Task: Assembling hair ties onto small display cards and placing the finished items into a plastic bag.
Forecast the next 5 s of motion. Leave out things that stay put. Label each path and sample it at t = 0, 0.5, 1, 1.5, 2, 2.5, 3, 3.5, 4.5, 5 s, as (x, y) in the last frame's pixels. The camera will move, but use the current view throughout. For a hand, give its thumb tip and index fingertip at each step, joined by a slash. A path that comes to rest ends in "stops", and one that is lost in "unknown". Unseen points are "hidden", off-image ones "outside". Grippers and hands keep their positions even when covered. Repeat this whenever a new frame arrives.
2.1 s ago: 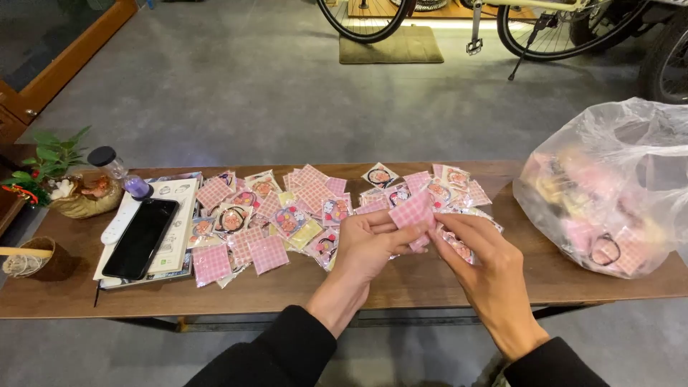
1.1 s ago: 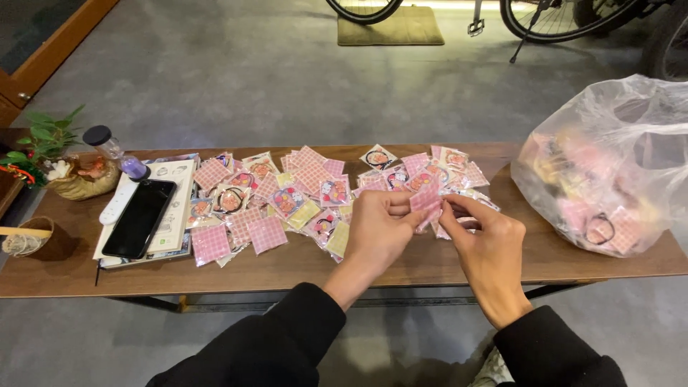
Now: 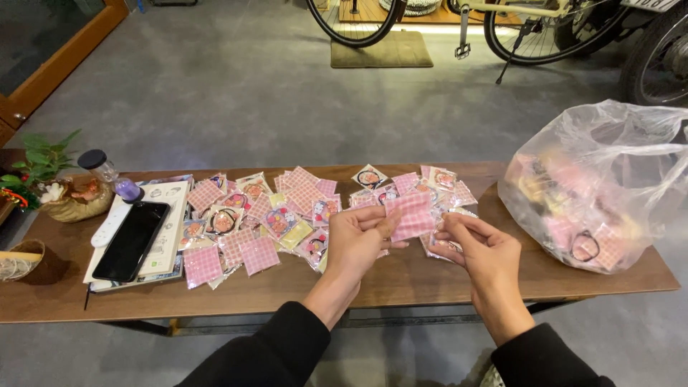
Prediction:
pink gingham card packet: (410, 216) (412, 213) (413, 216) (404, 222) (417, 219) (424, 227) (420, 226) (420, 224) (418, 233) (418, 229)
left hand: (397, 214)/(396, 210) (398, 216)/(394, 207) (397, 215)/(388, 203) (411, 228)/(402, 208) (411, 219)/(408, 213) (418, 227)/(416, 217) (414, 225)/(413, 217) (423, 225)/(420, 217) (421, 221)/(391, 244) (421, 223)/(427, 213)
right hand: (443, 222)/(445, 217) (439, 214)/(431, 207) (456, 206)/(453, 206) (462, 212)/(468, 218) (435, 218)/(431, 212) (456, 198)/(438, 220) (438, 215)/(435, 214) (455, 202)/(429, 214) (438, 218)/(428, 219) (435, 218)/(426, 220)

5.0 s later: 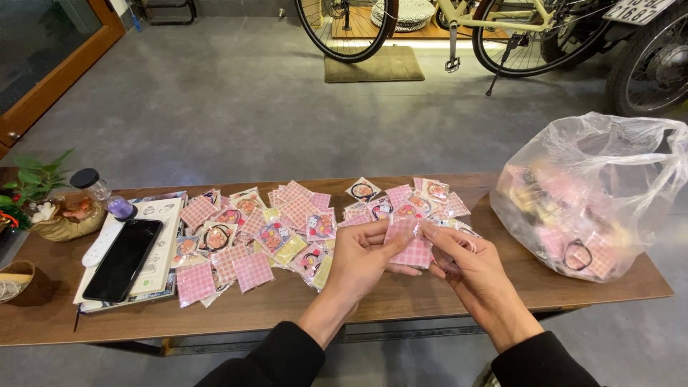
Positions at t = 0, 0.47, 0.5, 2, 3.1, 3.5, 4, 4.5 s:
right hand: (426, 230)/(418, 232) (425, 228)/(421, 234) (425, 228)/(422, 235) (431, 229)/(421, 225) (430, 230)/(427, 225) (452, 209)/(442, 236) (433, 229)/(427, 233) (439, 227)/(429, 227)

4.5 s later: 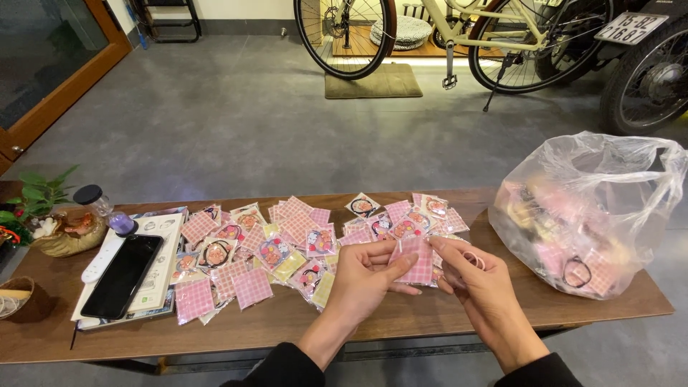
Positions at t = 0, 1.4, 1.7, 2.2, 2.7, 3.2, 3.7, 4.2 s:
pink gingham card packet: (414, 260) (415, 260) (415, 260) (415, 261) (406, 256) (401, 263) (410, 260) (424, 251)
light pink hair tie: (473, 260) (472, 259) (471, 259) (473, 259) (463, 261) (459, 263) (464, 259) (481, 256)
left hand: (418, 257)/(422, 249) (421, 261)/(423, 247) (416, 252)/(423, 246) (411, 244)/(422, 240) (405, 244)/(411, 240) (404, 238)/(374, 276) (403, 245)/(407, 248) (411, 250)/(413, 246)
right hand: (436, 243)/(426, 243) (430, 244)/(425, 246) (431, 246)/(425, 247) (429, 245)/(430, 250) (421, 249)/(419, 255) (420, 252)/(415, 255) (429, 248)/(423, 249) (445, 237)/(440, 246)

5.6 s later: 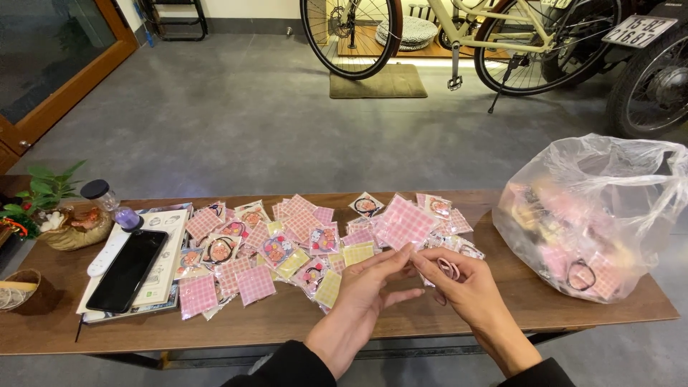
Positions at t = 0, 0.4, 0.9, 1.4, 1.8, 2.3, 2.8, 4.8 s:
pink gingham card packet: (404, 224) (404, 224) (410, 224) (416, 221) (392, 229) (447, 280) (443, 265) (582, 201)
light pink hair tie: (448, 270) (451, 269) (456, 269) (463, 268) (440, 288) hidden hidden hidden
left hand: (412, 249)/(415, 253) (414, 250)/(416, 250) (396, 237)/(395, 234) (377, 220)/(381, 221) (386, 241)/(389, 247) (424, 305)/(440, 285) (388, 292)/(410, 297) unknown
right hand: (416, 259)/(404, 262) (418, 258)/(408, 260) (420, 259)/(412, 258) (427, 254)/(420, 258) (429, 256)/(409, 260) (462, 248)/(420, 252) (462, 236)/(417, 235) (570, 201)/(570, 206)

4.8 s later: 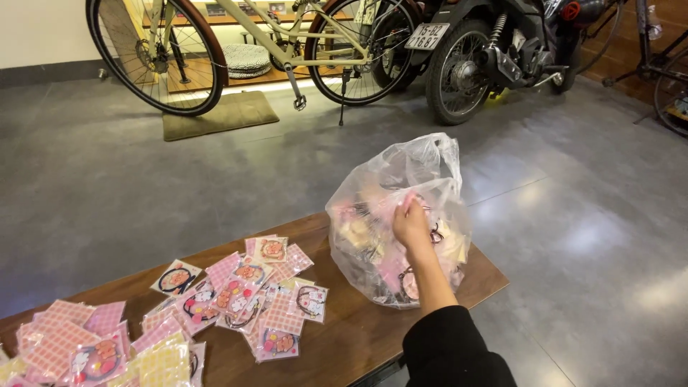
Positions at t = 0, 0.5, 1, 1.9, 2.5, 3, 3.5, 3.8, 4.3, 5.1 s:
peach gingham card packet: (285, 312) (285, 312) (285, 312) (285, 312) (201, 327) (188, 351) (178, 366) (187, 368) (192, 366) (194, 368)
right hand: (399, 206)/(403, 210) (424, 224)/(431, 229) (447, 234)/(450, 218) (299, 284)/(315, 308) (150, 363)/(171, 302) (146, 386)/(139, 350) outside/(132, 378) outside/(128, 383) outside/(145, 370) outside/(153, 367)

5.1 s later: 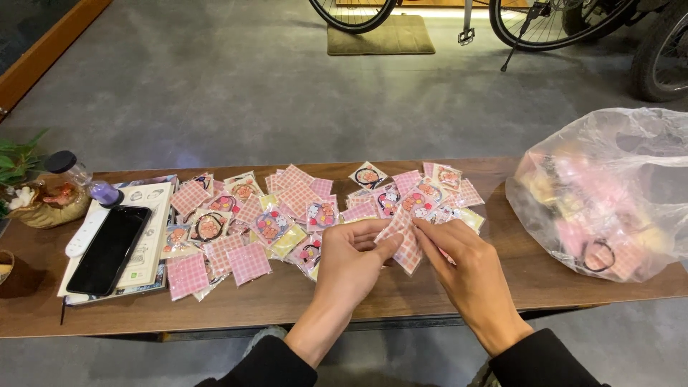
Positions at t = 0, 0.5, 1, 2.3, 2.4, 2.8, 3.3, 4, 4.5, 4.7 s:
peach gingham card packet: (402, 239) (400, 242) (410, 245) (409, 222) (407, 220) (407, 223) (410, 225) (405, 216) (429, 234) (431, 237)
black hair tie: hidden hidden hidden hidden hidden hidden (458, 213) (478, 243) (466, 257) (476, 242)
left hand: (401, 238)/(396, 222) (409, 243)/(406, 223) (410, 246)/(411, 227) (400, 228)/(394, 202) (399, 225)/(393, 199) (397, 224)/(390, 201) (393, 222)/(383, 200) (403, 223)/(408, 223) (425, 237)/(431, 247) (427, 239)/(428, 255)
right hand: (418, 241)/(413, 222) (413, 247)/(410, 227) (422, 237)/(425, 228) (454, 214)/(429, 207) (448, 216)/(425, 206) (426, 219)/(418, 223) (487, 191)/(480, 202) (467, 199)/(480, 222) (450, 204)/(464, 238) (437, 212)/(437, 230)

